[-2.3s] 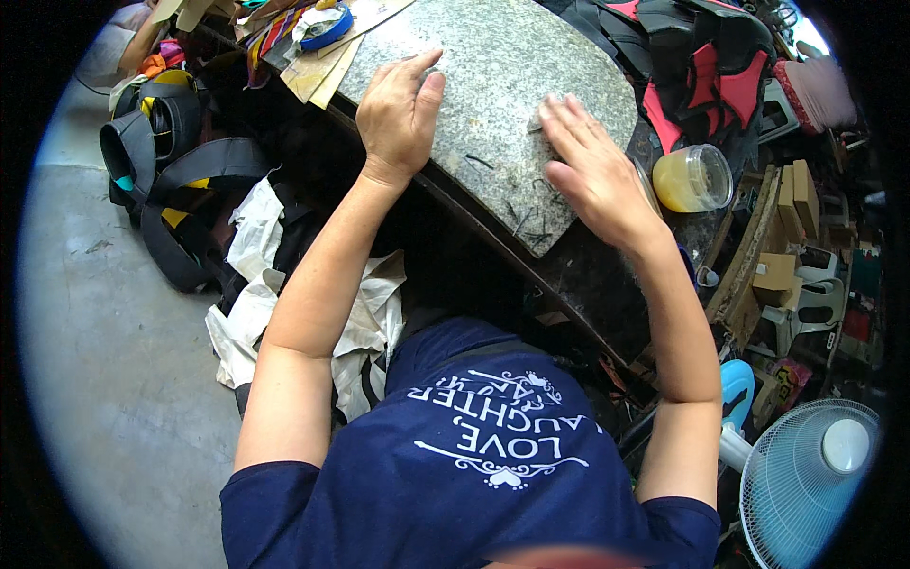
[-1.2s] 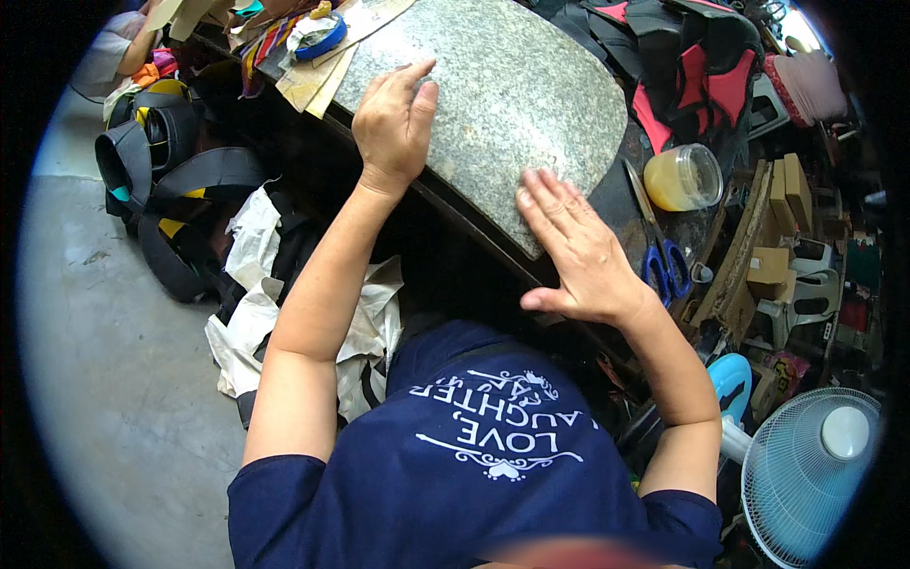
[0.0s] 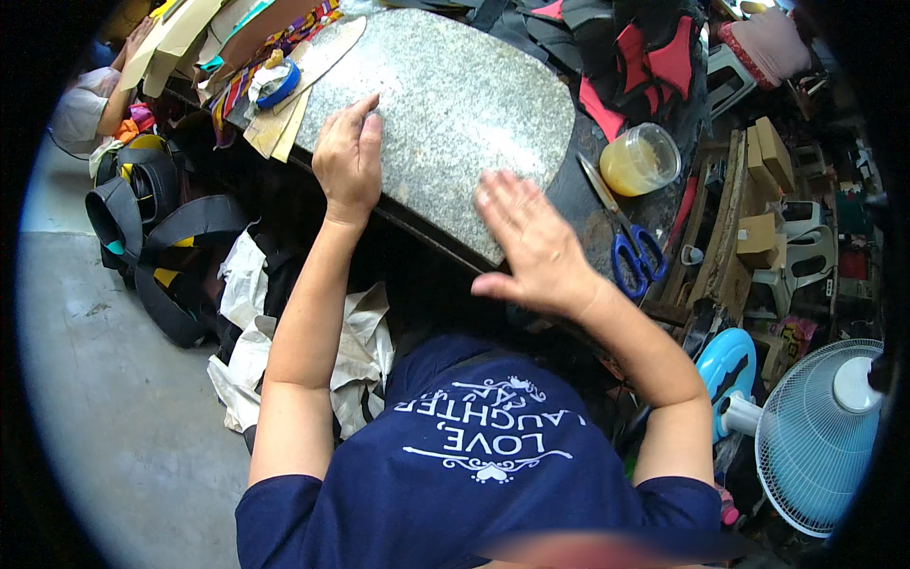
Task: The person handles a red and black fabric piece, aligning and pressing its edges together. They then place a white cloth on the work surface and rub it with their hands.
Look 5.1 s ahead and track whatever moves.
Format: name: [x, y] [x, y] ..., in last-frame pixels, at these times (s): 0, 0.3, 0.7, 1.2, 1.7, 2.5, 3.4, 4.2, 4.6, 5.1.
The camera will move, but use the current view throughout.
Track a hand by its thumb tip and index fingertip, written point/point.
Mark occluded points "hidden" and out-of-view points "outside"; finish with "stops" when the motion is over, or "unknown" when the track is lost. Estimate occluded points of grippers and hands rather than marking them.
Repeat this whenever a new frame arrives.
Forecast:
left hand: [376, 115]/[376, 99] [374, 116]/[374, 99] [407, 148]/[408, 111] [545, 228]/[544, 200] [465, 178]/[483, 183] [510, 219]/[516, 217] [577, 188]/[566, 178] [544, 182]/[542, 178] [523, 160]/[529, 176] [531, 213]/[525, 208]
right hand: [468, 284]/[481, 190] [537, 316]/[488, 242] [608, 286]/[507, 276] [679, 239]/[543, 201] [608, 263]/[594, 289] [591, 482]/[631, 420] [643, 249]/[546, 174] [636, 244]/[531, 185] [638, 216]/[524, 201] [587, 275]/[519, 228]

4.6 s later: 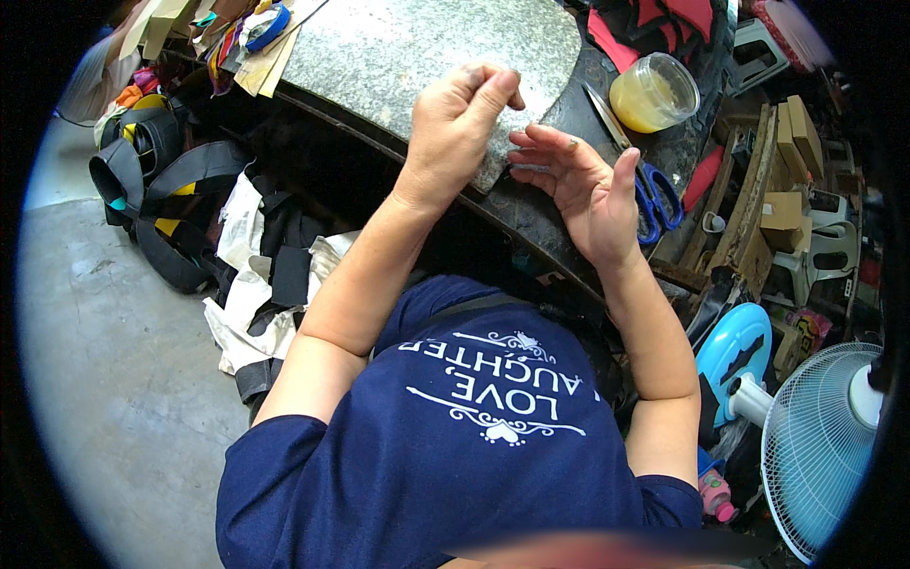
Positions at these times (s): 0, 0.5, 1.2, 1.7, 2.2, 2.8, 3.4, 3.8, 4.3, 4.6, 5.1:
left hand: [514, 78]/[524, 98] [527, 139]/[521, 135] [532, 156]/[526, 145] [522, 127]/[506, 129] [514, 118]/[511, 138] [565, 162]/[552, 174] [532, 141]/[529, 134] [548, 172]/[533, 167] [554, 157]/[546, 144] [550, 154]/[541, 155] [566, 206]/[551, 191]
right hand: [649, 148]/[521, 128] [584, 204]/[513, 155] [529, 223]/[525, 158] [531, 219]/[528, 155] [538, 219]/[534, 151] [549, 235]/[549, 130] [723, 205]/[631, 102] unknown

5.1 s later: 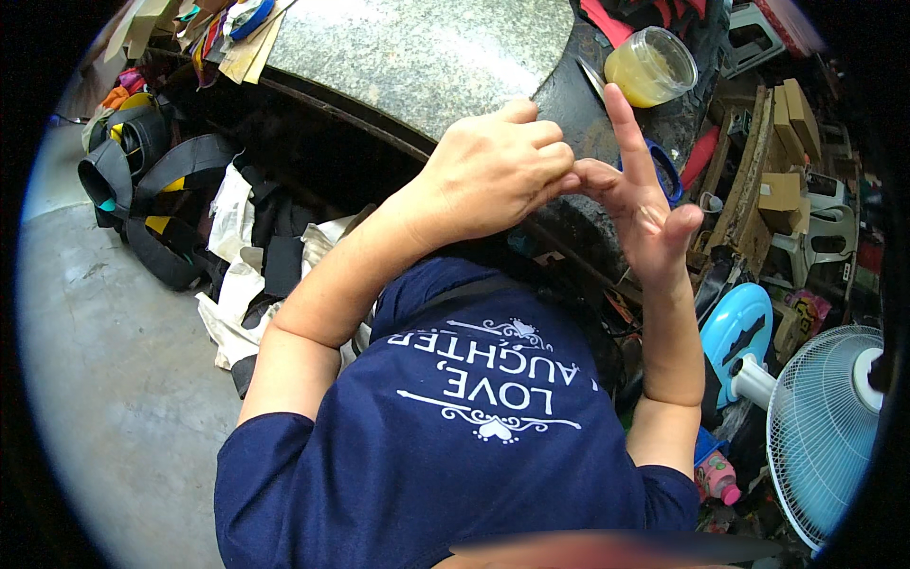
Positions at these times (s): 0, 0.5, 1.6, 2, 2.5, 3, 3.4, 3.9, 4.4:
left hand: [564, 181]/[547, 166] [562, 161]/[554, 141] [557, 180]/[520, 139] [541, 133]/[546, 146] [530, 115]/[540, 132] [427, 184]/[412, 192] [380, 190]/[384, 173] [375, 186]/[378, 175] [374, 162]/[361, 154]
right hand: [726, 225]/[598, 96] [708, 227]/[597, 94] [544, 251]/[543, 173] [530, 264]/[537, 189] [514, 302]/[520, 208] [553, 220]/[551, 162] [546, 199]/[541, 157] [551, 195]/[543, 154] [552, 194]/[547, 148]

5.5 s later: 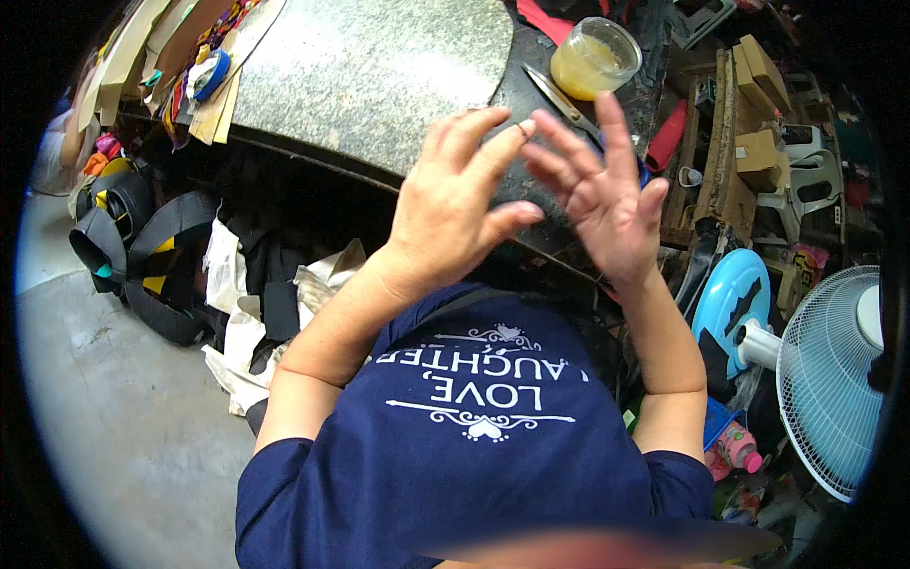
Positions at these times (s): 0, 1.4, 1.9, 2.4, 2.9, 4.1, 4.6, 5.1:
blue lid holding small items: [210, 75] [269, 15] [307, 26] stops
stack of cardboard templates: [218, 111] [218, 111] [233, 71] [219, 72] [115, 58] hidden hidden hidden
long white cloth strip: [225, 267] [225, 267] [225, 267] [225, 267] [225, 267] [225, 267] [225, 267] [223, 246]
left hand: [534, 209]/[525, 148] [294, 25]/[254, 0] [264, 96]/[226, 87] [221, 118]/[213, 100] [162, 30]/[148, 17] [502, 207]/[466, 196] [438, 187]/[439, 231] [244, 243]/[215, 241]
right hand: [682, 182]/[596, 91] [526, 208]/[526, 139] [528, 208]/[529, 138] [527, 214]/[527, 146] [532, 210]/[536, 145] [508, 225]/[494, 190] [497, 224]/[476, 191] [513, 194]/[503, 155]

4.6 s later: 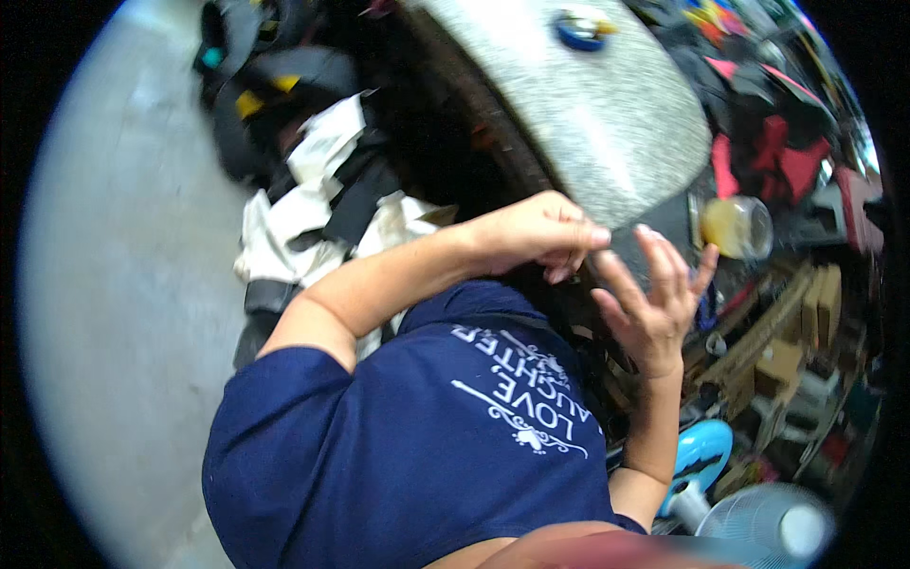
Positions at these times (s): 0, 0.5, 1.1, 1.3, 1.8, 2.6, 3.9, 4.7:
long white cloth strip: [327, 139] [340, 124] [280, 139] [454, 163] [624, 214] [578, 231] [578, 60] [643, 132]
left hand: [597, 233]/[569, 262] [356, 135]/[332, 113] [255, 63]/[242, 56] [519, 205]/[529, 162] [404, 158]/[370, 127] [369, 126]/[350, 70] [434, 121]/[469, 111] [573, 223]/[605, 169]
right hand: [604, 287]/[613, 255] [624, 273]/[639, 242] [633, 261]/[652, 219] [589, 275]/[636, 172] [749, 312]/[753, 281] [681, 270]/[678, 243] [743, 143]/[738, 134] [691, 235]/[707, 197]

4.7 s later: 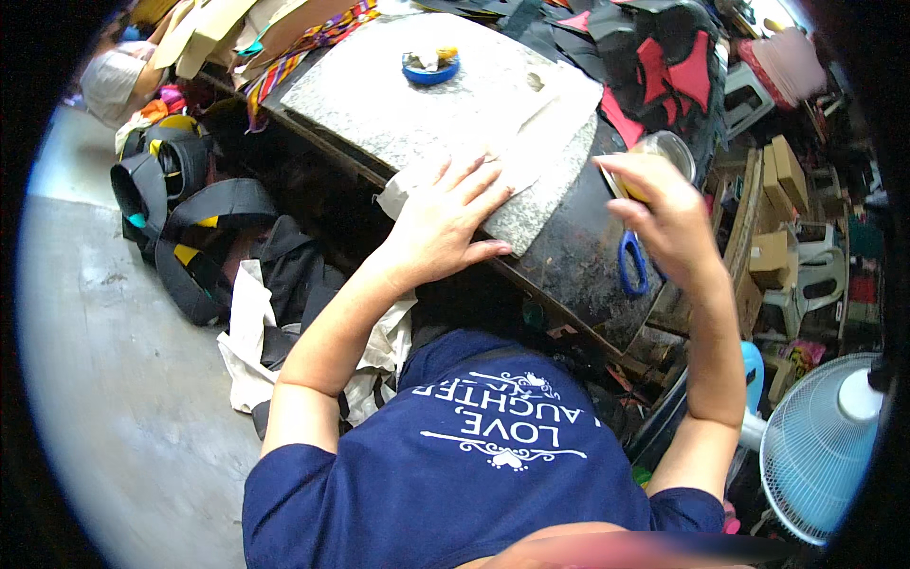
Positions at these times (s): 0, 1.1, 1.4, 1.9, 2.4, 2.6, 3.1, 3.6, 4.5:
blue lid holding small items: [429, 67] [429, 67] [429, 67] [437, 61] [399, 34] [385, 26] stops
long white cloth strip: [512, 139] [498, 170] [494, 163] [490, 170] [497, 175] [512, 190] [501, 134] [545, 131] [496, 160]
left hand: [501, 247]/[506, 183] [398, 234]/[422, 187] [369, 219]/[396, 194] [435, 98]/[462, 85] outside [490, 36]/[496, 18] [485, 111]/[501, 79] [475, 74]/[483, 44] [475, 264]/[479, 259]
right hand: [610, 204]/[609, 160] [588, 77]/[590, 85] [619, 60]/[618, 66] [614, 219]/[609, 223] [553, 333]/[545, 338] [567, 330]/[563, 333] [470, 267]/[478, 201] [475, 216]/[472, 170] [498, 199]/[504, 146]

